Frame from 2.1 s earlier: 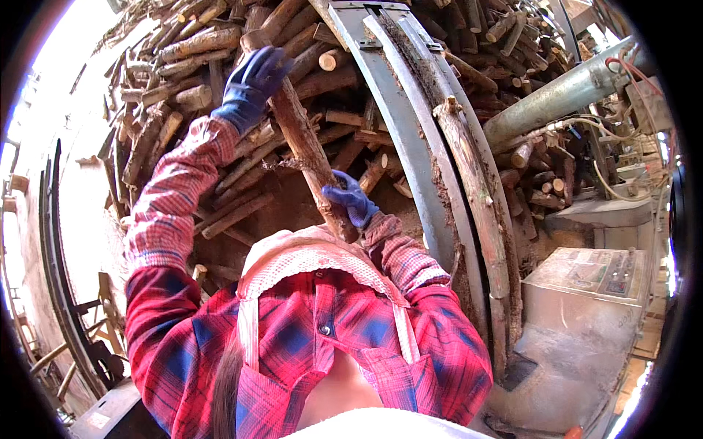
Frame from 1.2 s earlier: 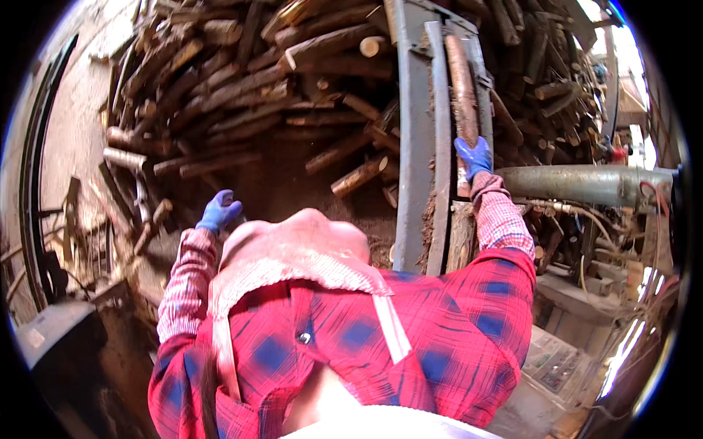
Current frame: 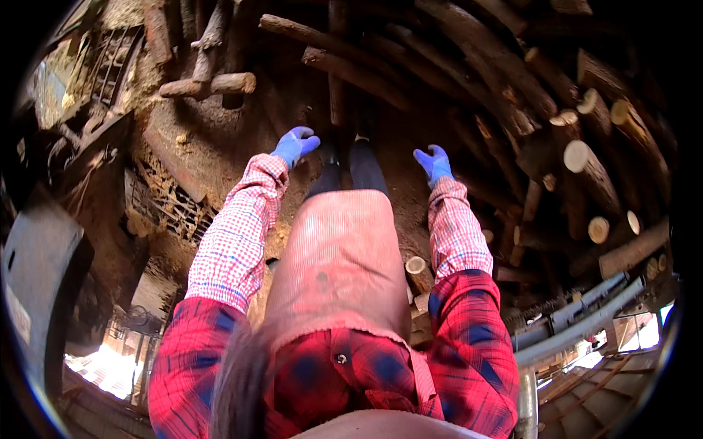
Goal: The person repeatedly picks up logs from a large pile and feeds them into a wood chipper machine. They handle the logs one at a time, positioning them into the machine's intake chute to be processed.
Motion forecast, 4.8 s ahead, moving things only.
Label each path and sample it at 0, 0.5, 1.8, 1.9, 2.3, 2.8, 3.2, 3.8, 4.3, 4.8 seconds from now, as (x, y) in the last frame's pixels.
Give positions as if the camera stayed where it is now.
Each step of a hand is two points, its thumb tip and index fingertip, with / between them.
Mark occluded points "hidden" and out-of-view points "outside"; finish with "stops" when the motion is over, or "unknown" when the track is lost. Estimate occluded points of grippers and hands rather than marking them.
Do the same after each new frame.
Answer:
thick brown log: (357, 77) (353, 78) (532, 408) (531, 417) (527, 369) (511, 368) (497, 376) (464, 410) hidden hidden
long slender brown log: (324, 44) hidden (530, 331) (534, 352) (532, 395) outside (494, 383) (518, 402) (572, 352) (557, 346)
left hand: (317, 140)/(312, 135) (319, 50)/(315, 43) (502, 347)/(499, 329) (506, 362)/(507, 343) (508, 393)/(511, 381) outside (478, 370)/(492, 355) (529, 417)/(536, 438) (423, 295)/(434, 272) (307, 233)/(292, 214)
right hand: (413, 150)/(429, 144) (372, 102)/(383, 80) (501, 392)/(520, 379) (509, 399)/(525, 391) (491, 363)/(506, 368) (470, 366)/(487, 371) (455, 375)/(471, 379) (481, 400)/(502, 382) (551, 340)/(552, 340) (544, 344)/(543, 346)

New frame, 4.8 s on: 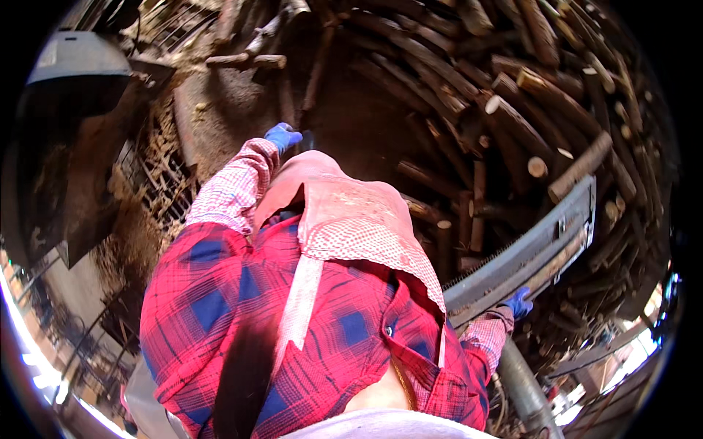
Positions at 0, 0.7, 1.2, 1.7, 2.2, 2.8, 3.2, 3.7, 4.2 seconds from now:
long slender brown log: (540, 277) hidden hidden hidden (446, 329) (446, 329) hidden hidden hidden
straight pale-barked log: (319, 68) (319, 68) (322, 68) (325, 43) (494, 124) (438, 348) (522, 312) (537, 272) (516, 284)
thick knotted log: (246, 61) (246, 61) (273, 66) (244, 74) (399, 77) (442, 144) (499, 154) (576, 210) (592, 303)
left hand: (299, 137)/(289, 131) (286, 112)/(285, 117) (269, 63)/(268, 68) (242, 91)/(255, 102) (354, 88)/(359, 92) (404, 124)/(400, 137) (446, 144)/(445, 136) (525, 194)/(530, 167) (589, 278)/(605, 262)
right hand: (526, 285)/(526, 300) (368, 104)/(373, 107) (319, 88)/(328, 93) (337, 79)/(334, 91) (448, 169)/(431, 155) (421, 331)/(419, 337) (500, 305)/(503, 306) (501, 273)/(516, 286) (477, 290)/(492, 301)

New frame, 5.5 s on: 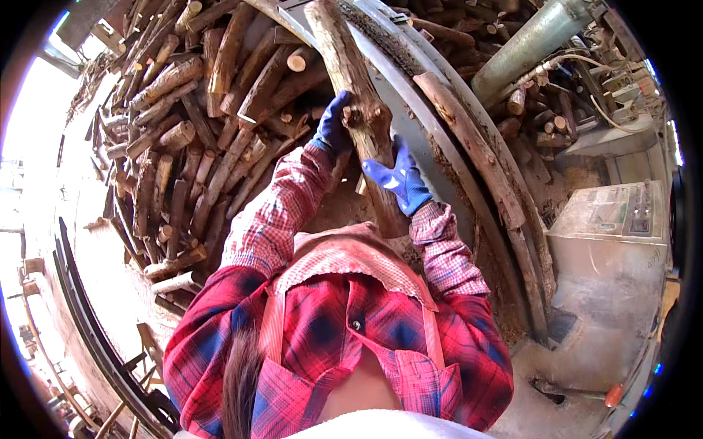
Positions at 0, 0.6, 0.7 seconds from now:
thick knotted log: (365, 115) outside outside
left hand: (344, 91)/(364, 93) (388, 19)/outside (372, 31)/(340, 5)
right hand: (365, 163)/(391, 136) (407, 15)/outside (401, 17)/outside

